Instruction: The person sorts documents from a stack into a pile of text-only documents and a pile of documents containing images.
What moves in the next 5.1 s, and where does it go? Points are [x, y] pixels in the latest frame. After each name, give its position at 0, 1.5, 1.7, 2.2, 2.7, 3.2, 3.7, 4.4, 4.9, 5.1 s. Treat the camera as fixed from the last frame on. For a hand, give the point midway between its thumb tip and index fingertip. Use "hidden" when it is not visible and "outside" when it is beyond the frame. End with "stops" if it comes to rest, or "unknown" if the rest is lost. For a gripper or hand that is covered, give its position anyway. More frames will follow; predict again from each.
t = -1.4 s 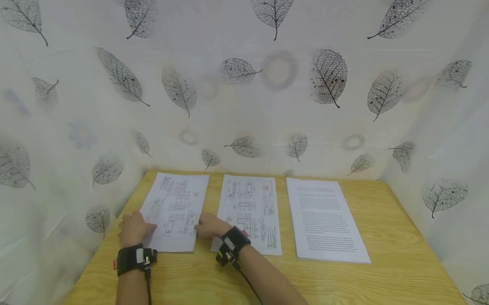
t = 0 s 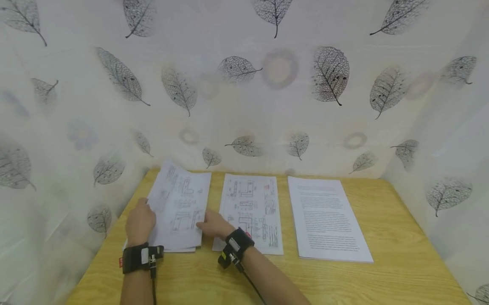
technical drawing sheet: [179, 204] [233, 192] [236, 192] [242, 197] [246, 208] [249, 212] stops
left hand: [144, 206] [201, 201] [204, 202] [212, 201] [216, 207] [220, 214] [221, 218] [219, 217] [188, 205] [172, 205]
right hand: [195, 220] [259, 210] [262, 211] [269, 213] [275, 215] [279, 223] [279, 228] [274, 220] [240, 215] [219, 216]

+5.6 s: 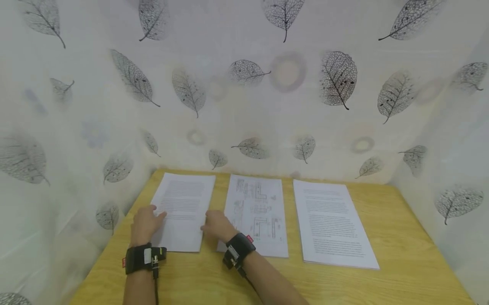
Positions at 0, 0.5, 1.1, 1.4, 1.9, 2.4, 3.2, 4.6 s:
text sheet with blank lower part: [177, 211] [177, 211] [179, 209] [184, 208] [190, 203] [192, 198] [225, 185] [303, 193]
left hand: [158, 212] [150, 222] [150, 219] [157, 213] [157, 203] [152, 203] [190, 193] [275, 213]
right hand: [204, 226] [199, 232] [198, 230] [202, 217] [207, 213] [206, 208] [249, 200] [330, 206]

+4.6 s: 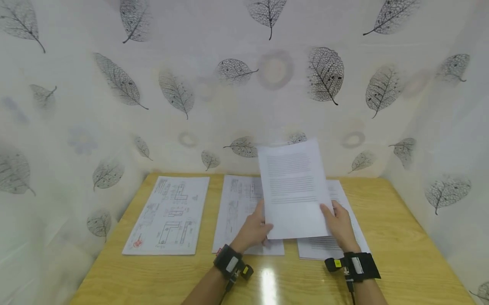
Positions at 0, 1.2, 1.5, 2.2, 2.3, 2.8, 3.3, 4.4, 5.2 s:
text sheet with blank lower part: [294, 191] [327, 211] [327, 215] stops
left hand: [269, 212] [307, 229] [306, 231] [298, 233] [298, 232] [298, 233] [286, 219] [216, 214] [182, 211]
right hand: [323, 202] [361, 224] [360, 228] [360, 230] [360, 229] [359, 227] [350, 215] [305, 214] [219, 213]

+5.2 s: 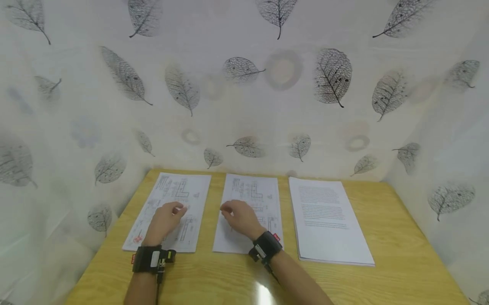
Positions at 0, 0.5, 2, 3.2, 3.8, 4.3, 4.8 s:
technical drawing sheet with red stamp: [173, 201] [173, 201] [175, 210] [187, 191] [217, 189] [243, 197] [254, 209]
left hand: [184, 208] [160, 213] [144, 210] [148, 195] [183, 193] [210, 200] [225, 208]
right hand: [221, 212] [199, 220] [196, 227] [210, 208] [243, 203] [267, 205] [279, 216]

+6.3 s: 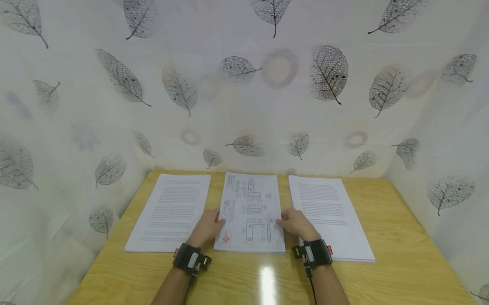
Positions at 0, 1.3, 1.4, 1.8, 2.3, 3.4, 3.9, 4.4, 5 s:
full-page text sheet: [172, 211] [172, 211] [172, 211] [172, 211] [172, 211] [168, 212] [174, 210] [175, 204] [171, 190]
left hand: [225, 218] [207, 208] [203, 207] [182, 204] [153, 212] [149, 217] [153, 208] [145, 202] [142, 196]
right hand: [278, 224] [245, 214] [239, 214] [217, 217] [198, 221] [190, 225] [191, 227] [193, 221] [203, 209]

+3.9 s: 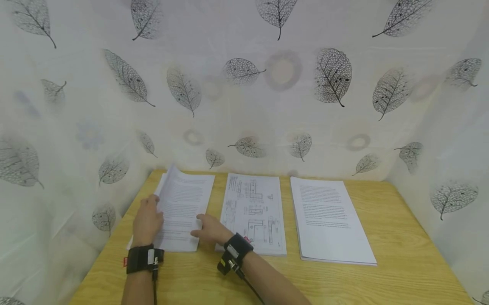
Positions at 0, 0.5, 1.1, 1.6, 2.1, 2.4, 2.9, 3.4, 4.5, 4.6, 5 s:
full-page text sheet: [180, 209] [181, 204] [180, 189] [203, 183] [229, 179] [247, 180] [266, 185] [285, 197] [331, 211] [332, 214] [332, 215]
left hand: [156, 207] [148, 202] [145, 195] [165, 191] [197, 189] [215, 194] [241, 208] [260, 222] [305, 229] [307, 229] [302, 225]
right hand: [193, 227] [195, 221] [205, 209] [227, 198] [252, 196] [270, 195] [289, 200] [311, 207] [363, 237] [364, 238] [367, 238]

